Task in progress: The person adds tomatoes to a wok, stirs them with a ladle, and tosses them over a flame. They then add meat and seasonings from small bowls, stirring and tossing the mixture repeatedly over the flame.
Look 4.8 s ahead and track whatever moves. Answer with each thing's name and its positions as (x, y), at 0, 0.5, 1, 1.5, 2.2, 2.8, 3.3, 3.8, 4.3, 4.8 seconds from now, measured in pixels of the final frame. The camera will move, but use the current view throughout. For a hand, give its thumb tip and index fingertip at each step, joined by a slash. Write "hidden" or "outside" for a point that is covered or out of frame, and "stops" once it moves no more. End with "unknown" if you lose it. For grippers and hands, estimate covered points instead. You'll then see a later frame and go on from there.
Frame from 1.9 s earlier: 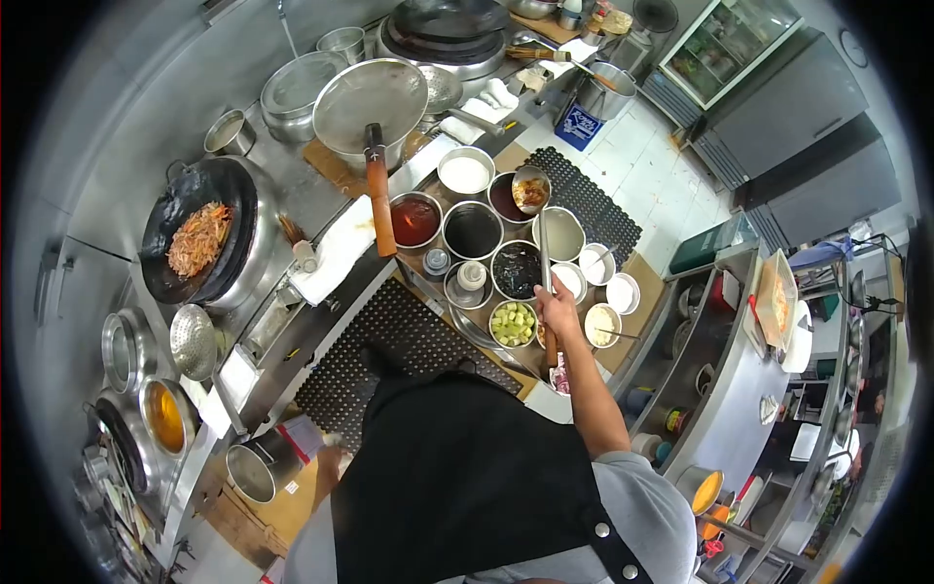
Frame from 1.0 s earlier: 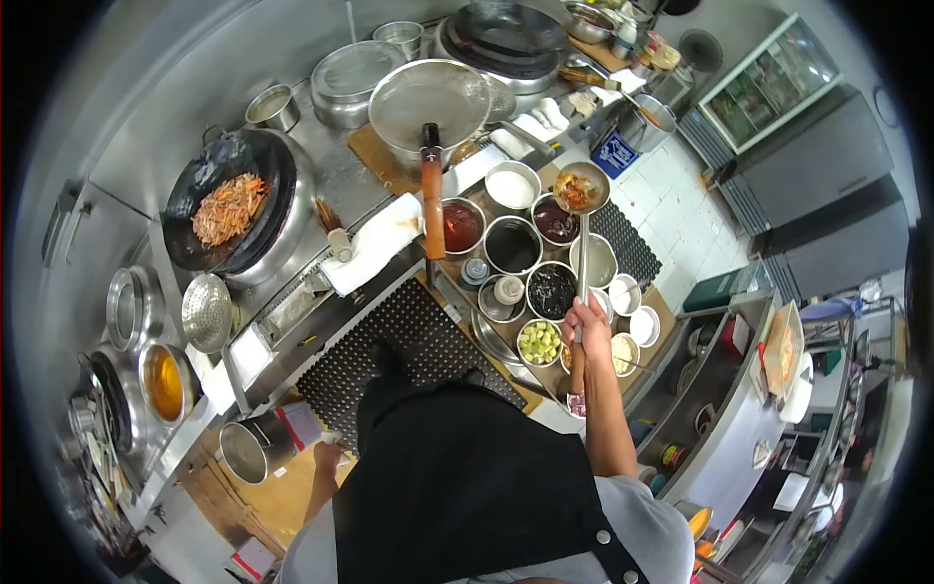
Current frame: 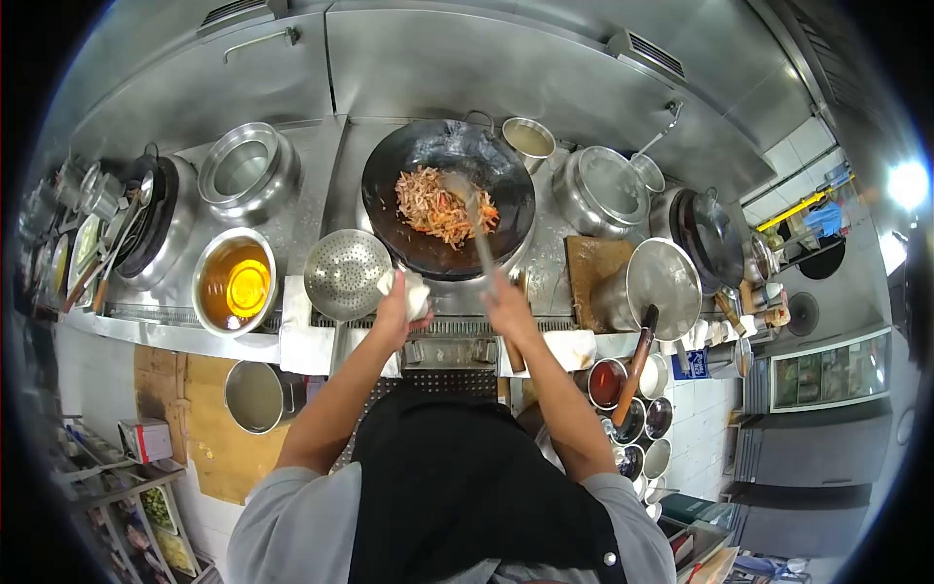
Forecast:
black wok: (448, 199) (448, 199) (440, 218) (442, 218) (452, 201) (448, 201) (449, 204) (447, 206) (449, 208) (448, 201)
long steel ladle with wooden grip: (480, 244) (467, 221) (516, 249) (493, 254) (492, 228) (492, 246) (483, 293) (469, 311) (533, 262) (479, 236)
folded white cloth: (410, 293) (418, 264) (399, 302) (400, 308) (414, 262) (413, 262) (417, 266) (403, 270) (408, 275) (414, 263)
left hand: (400, 271)/(421, 288) (428, 255)/(431, 261) (409, 292)/(413, 294) (413, 296)/(415, 297) (424, 255)/(426, 262) (422, 256)/(422, 260) (426, 260)/(429, 264) (412, 271)/(415, 272) (420, 273)/(422, 276) (424, 256)/(425, 262)
right hand: (491, 290)/(506, 259) (479, 264)/(487, 232) (525, 309)/(534, 276) (513, 321)/(520, 284) (507, 280)/(513, 249) (536, 290)/(525, 256) (519, 352)/(518, 316) (505, 374)/(507, 336) (523, 337)/(537, 307) (504, 294)/(510, 261)

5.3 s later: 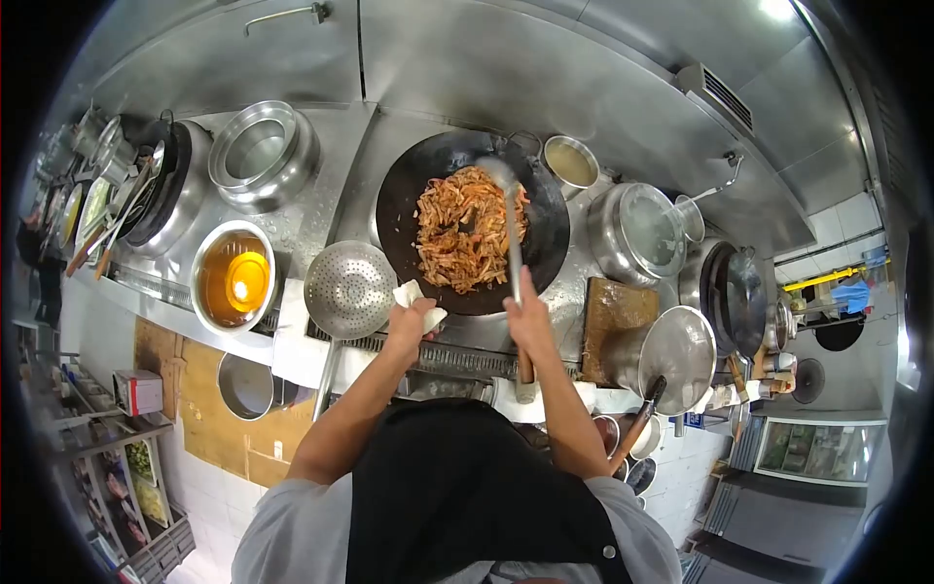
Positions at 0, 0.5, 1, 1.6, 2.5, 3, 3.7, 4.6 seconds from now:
black wok: (473, 222) (473, 225) (466, 240) (469, 243) (474, 224) (470, 232) (469, 241) (409, 270)
long steel ladle with wooden grip: (514, 248) (553, 265) (482, 333) (491, 321) (539, 235) (485, 321) (476, 318) (417, 375)
folded white cloth: (419, 302) (420, 302) (419, 311) (409, 322) (418, 298) (419, 303) (417, 304) (335, 374)
left hand: (432, 296)/(432, 303) (432, 295)/(431, 302) (432, 311)/(432, 314) (423, 320)/(425, 320) (428, 294)/(428, 298) (429, 298)/(432, 304) (431, 301)/(433, 307) (345, 366)/(346, 359)
right hand: (511, 304)/(528, 270) (532, 322)/(550, 295) (500, 402)/(511, 365) (500, 393)/(514, 355) (532, 286)/(548, 253) (504, 398)/(512, 358) (481, 375)/(500, 344) (500, 391)/(489, 386)

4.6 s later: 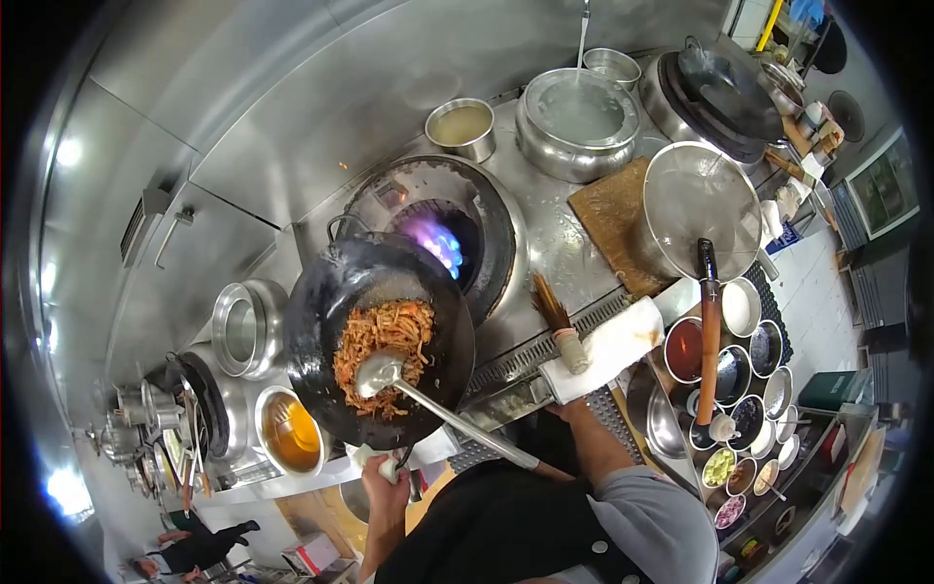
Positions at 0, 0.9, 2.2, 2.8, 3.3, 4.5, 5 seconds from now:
black wok: (379, 340) (378, 341) (374, 333) (381, 280) (386, 272) (396, 335) (396, 316)
long steel ladle with wooden grip: (452, 419) (449, 422) (455, 408) (477, 376) (452, 321) (463, 343) (451, 312)
folded white cloth: (379, 463) (380, 464) (369, 451) (390, 360) (392, 362) (422, 451) (418, 430)
left hand: (382, 452)/(382, 445) (380, 455)/(381, 449) (370, 444)/(372, 441) (394, 350)/(401, 354) (395, 353)/(402, 356) (424, 435)/(425, 430) (423, 412)/(424, 408)
right hand: (566, 367)/(556, 368) (567, 369)/(555, 368) (536, 427)/(532, 420) (531, 426)/(523, 384) (498, 373)/(490, 328) (522, 406)/(511, 358) (516, 386)/(509, 335)

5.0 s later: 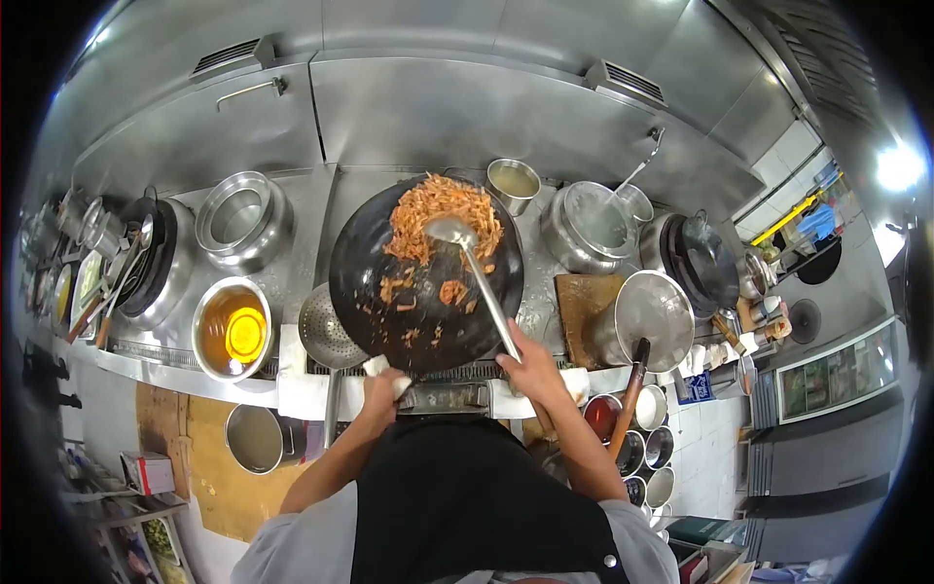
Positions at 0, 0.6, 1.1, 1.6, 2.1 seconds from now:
black wok: (426, 274) (444, 241) (445, 238) (439, 237) (431, 246)
long steel ladle with wooden grip: (485, 288) (585, 268) (645, 185) (471, 264) (476, 250)
folded white cloth: (387, 374) (403, 316) stops
steel swivel faucet: (642, 162) (642, 162) (638, 126) (620, 114) (620, 114)
left hand: (401, 361)/(401, 358) (415, 309)/(414, 311) (412, 311)/(411, 314) (414, 309)/(414, 313) (416, 302)/(419, 310)
right hand: (504, 360)/(514, 323) (574, 316)/(575, 300) (640, 196)/(641, 199) (491, 318)/(497, 286) (472, 285)/(483, 253)

